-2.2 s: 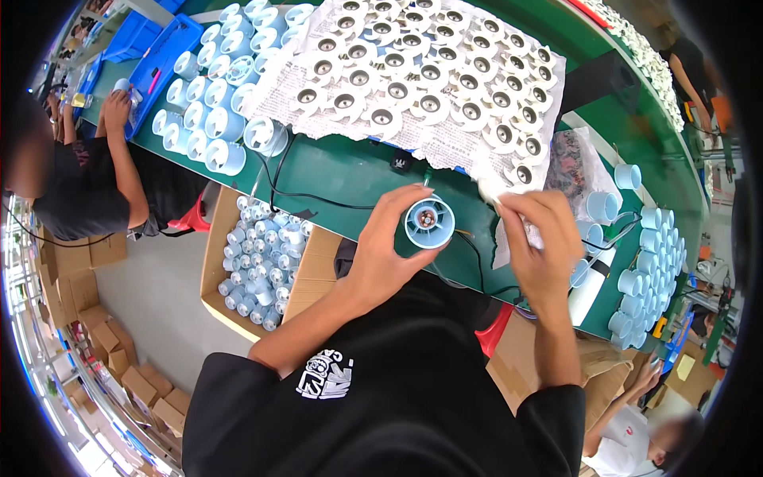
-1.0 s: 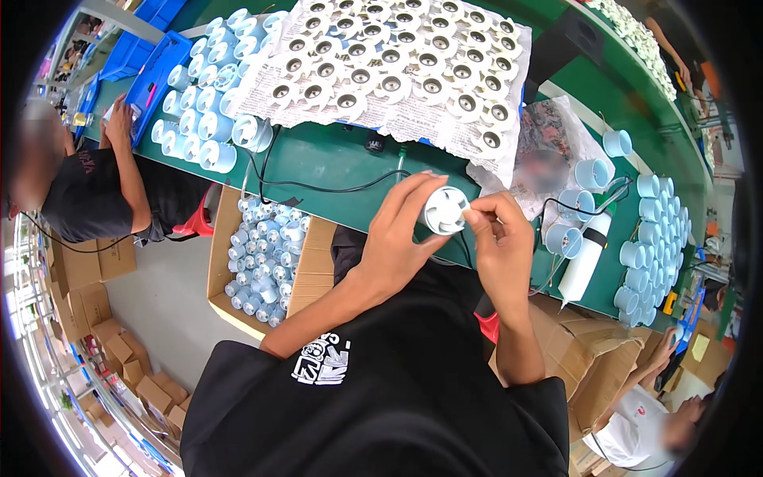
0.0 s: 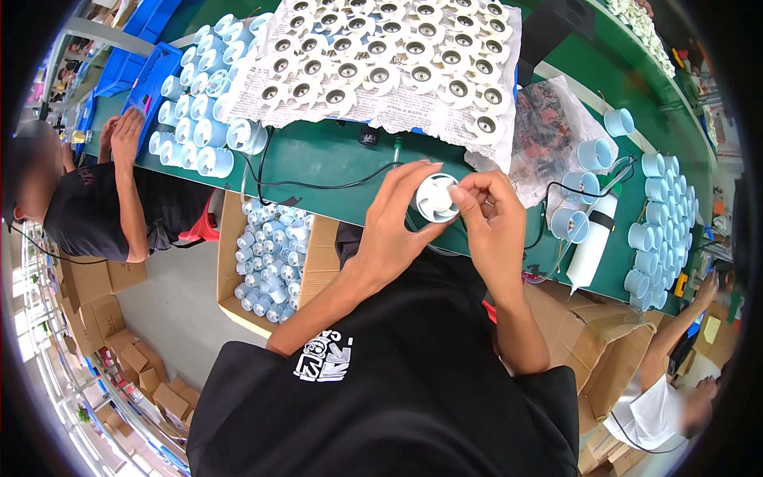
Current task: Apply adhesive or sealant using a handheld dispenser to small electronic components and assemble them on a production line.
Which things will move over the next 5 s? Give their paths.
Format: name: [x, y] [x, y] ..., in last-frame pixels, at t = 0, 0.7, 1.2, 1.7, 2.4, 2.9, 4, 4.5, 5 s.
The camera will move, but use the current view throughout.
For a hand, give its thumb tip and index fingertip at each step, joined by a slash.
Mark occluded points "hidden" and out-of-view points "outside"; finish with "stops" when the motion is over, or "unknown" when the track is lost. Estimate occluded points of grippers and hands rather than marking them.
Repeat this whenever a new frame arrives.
light blue fan housing: [436, 198] [434, 198] [390, 175] [195, 208] [280, 220] [283, 199] hidden hidden hidden
light blue fan housing: [570, 225] [570, 225] [570, 225] [570, 225] hidden hidden [575, 229] [460, 216] [396, 196]
white fan impeller: [439, 198] [433, 197] [391, 174] [192, 208] hidden hidden hidden hidden hidden
left hand: [444, 217]/[436, 167] [440, 218]/[436, 168] [415, 203]/[396, 174] [205, 200]/[179, 202] [288, 215]/[274, 222] [293, 197]/[278, 199] [558, 247]/[576, 209] [469, 240]/[464, 193] [424, 219]/[404, 171]
right hand: [454, 192]/[462, 190] [454, 196]/[456, 194] [510, 205]/[498, 239] [517, 213]/[498, 248] [471, 242]/[468, 279] [467, 254]/[457, 288] [564, 262]/[570, 263] [516, 201]/[520, 184] [456, 120]/[451, 108]

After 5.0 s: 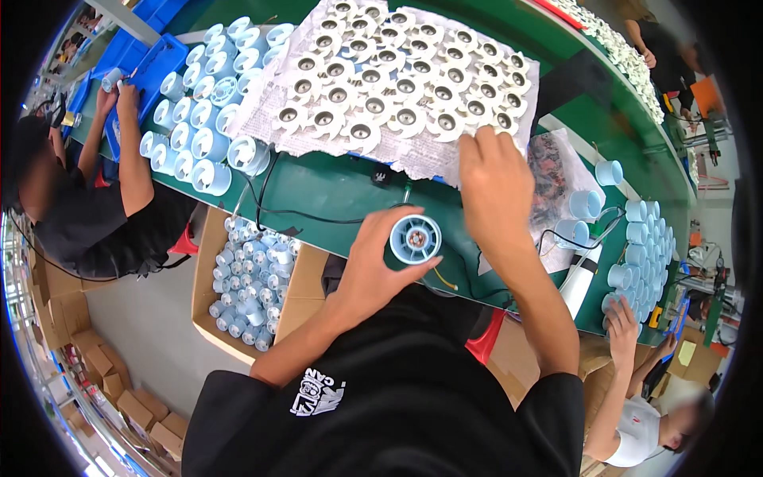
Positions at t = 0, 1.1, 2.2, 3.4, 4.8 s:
light blue fan housing: [415, 240] [437, 248] [413, 221] [255, 274] hidden
light blue fan housing: [571, 234] [571, 234] [571, 234] hidden [474, 250]
white fan impeller: [479, 135] [443, 249] [409, 223] hidden hidden
left hand: [432, 261]/[418, 212] [442, 269]/[444, 223] [435, 257]/[415, 217] [271, 274]/[257, 270] [493, 275]/[520, 223]
right hand: [474, 167]/[472, 155] [456, 238]/[463, 236] [527, 253]/[510, 282] [472, 293]/[461, 324] [503, 299]/[517, 283]

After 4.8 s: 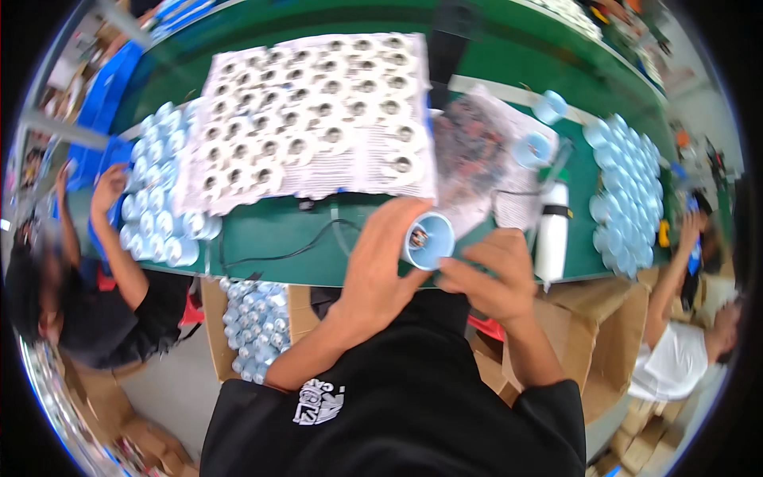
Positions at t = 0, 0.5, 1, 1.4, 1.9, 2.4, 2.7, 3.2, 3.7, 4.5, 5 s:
light blue fan housing: [428, 240] [351, 269] [368, 251] [381, 252] [380, 252] [398, 259] [403, 253] [329, 239] [200, 339] hidden hidden
white fan impeller: [334, 135] [335, 133] [352, 251] [373, 252] [367, 255] [378, 266] [379, 262] [302, 255] [200, 338] hidden hidden
left hand: [430, 261]/[425, 203] [371, 284]/[343, 244] [373, 264]/[353, 221] [390, 267]/[371, 226] [384, 269]/[359, 226] [397, 283]/[376, 236] [394, 274]/[376, 227] [341, 267]/[313, 248] [211, 328]/[192, 332] [114, 178]/[108, 188] [255, 229]/[255, 211]
right hand: [444, 282]/[444, 263] [356, 162]/[352, 154] [374, 245]/[376, 244] [397, 244]/[402, 236] [394, 261]/[400, 258] [384, 261]/[387, 254] [382, 257]/[387, 249] [437, 239]/[449, 273] [404, 239]/[427, 268] [420, 269]/[432, 283] [529, 155]/[528, 152]

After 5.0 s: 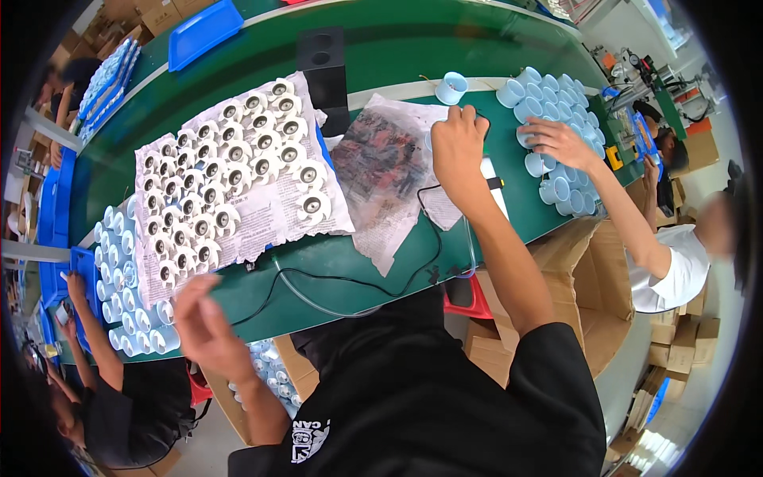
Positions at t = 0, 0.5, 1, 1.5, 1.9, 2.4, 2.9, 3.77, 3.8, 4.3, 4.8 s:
light blue fan housing: [459, 126] [320, 257] [309, 308] [293, 294] [292, 296] [307, 283] [318, 289] [300, 311] [295, 318] [260, 395] [268, 363]
white fan impeller: [262, 167] [262, 167] [266, 157] [259, 187] [253, 221] [296, 290] [315, 290] [294, 317] [290, 324] [257, 397] hidden
left hand: [208, 300]/[204, 285] [345, 266]/[305, 225] [334, 312]/[300, 285] [318, 299]/[283, 270] [318, 302]/[283, 274] [329, 292]/[295, 260] [338, 295]/[306, 266] [323, 319]/[298, 307] [321, 324]/[299, 315] [258, 386]/[255, 397] [275, 358]/[266, 368]
right hand: [447, 142]/[446, 140] [336, 265]/[336, 251] [285, 175]/[280, 174] [276, 170]/[272, 169] [295, 226]/[274, 231] [322, 278]/[323, 272] [331, 273]/[335, 270] [355, 259]/[384, 284] [355, 261]/[384, 287] [339, 290]/[373, 307] [357, 294]/[384, 316]

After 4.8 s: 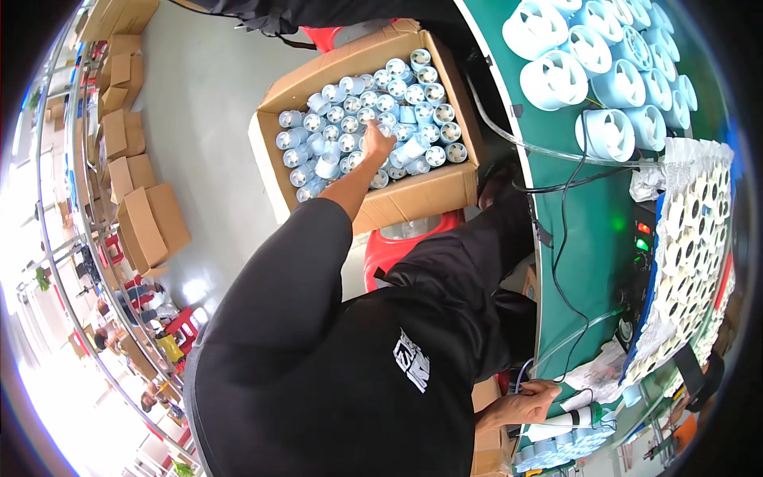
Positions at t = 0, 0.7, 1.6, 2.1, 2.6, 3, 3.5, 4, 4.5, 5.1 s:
light blue fan housing: [630, 399] [630, 399] [626, 439] [594, 359] [593, 371] [596, 389] [587, 392] [585, 388] [581, 385] [556, 379]
white fan impeller: [681, 302] [681, 302] [681, 302] [681, 302] [665, 370] [601, 430] [588, 390] [586, 390] [585, 391] [557, 376]
left hand: [394, 139]/[377, 124] [377, 130]/[363, 116] [579, 414]/[622, 405] [576, 375]/[613, 342] [574, 383]/[616, 349] [574, 398]/[615, 376] [568, 392]/[606, 382] [566, 386]/[604, 380] [562, 385]/[603, 376] [537, 385]/[563, 379]
right hand: [561, 389]/[529, 393] [550, 399]/[529, 397] [605, 445]/[612, 449] [659, 329]/[666, 323] [637, 385]/[648, 385] [578, 435]/[587, 439] [588, 404]/[594, 397] [582, 391]/[584, 396] [579, 403]/[588, 400] outside

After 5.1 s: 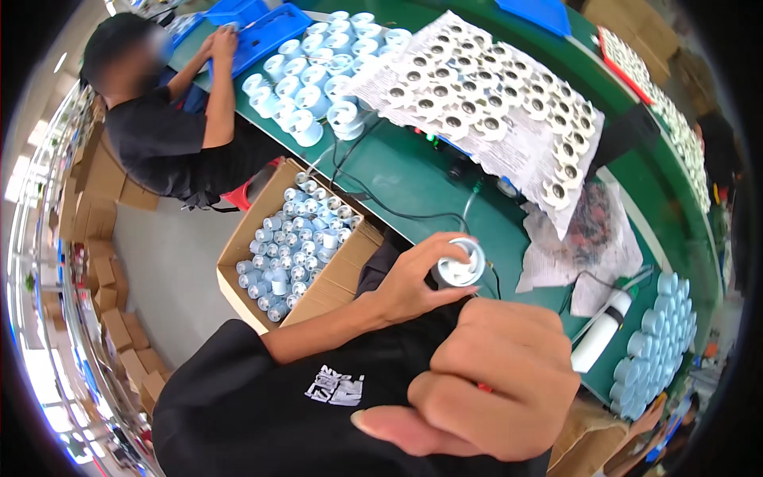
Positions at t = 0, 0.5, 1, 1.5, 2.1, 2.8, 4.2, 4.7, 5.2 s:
light blue fan housing: [459, 264] [335, 260] [262, 255] hidden hidden hidden hidden hidden hidden
light blue fan housing: hidden hidden hidden hidden [623, 359] [623, 359] [554, 295] [533, 286] [535, 290]
white fan impeller: [460, 262] [334, 259] [262, 255] hidden hidden hidden hidden hidden hidden
white glue dispenser with green cap: [601, 332] [601, 332] [601, 332] [601, 332] [607, 309] [552, 363] [561, 402] [612, 324] [605, 313]
left hand: [469, 292]/[468, 259] [353, 267]/[330, 246] [272, 254]/[255, 256] [267, 263]/[257, 259] [373, 266]/[376, 262] [487, 273]/[489, 268] [548, 315]/[565, 285] [528, 301]/[544, 271] [527, 304]/[546, 274]
right hand: [366, 412]/[434, 393] [472, 294]/[471, 320] [454, 293]/[452, 321] [434, 303]/[430, 321] [594, 313]/[623, 326] [562, 360]/[593, 378] [587, 423]/[593, 379] [633, 366]/[642, 289] [632, 346]/[637, 277]

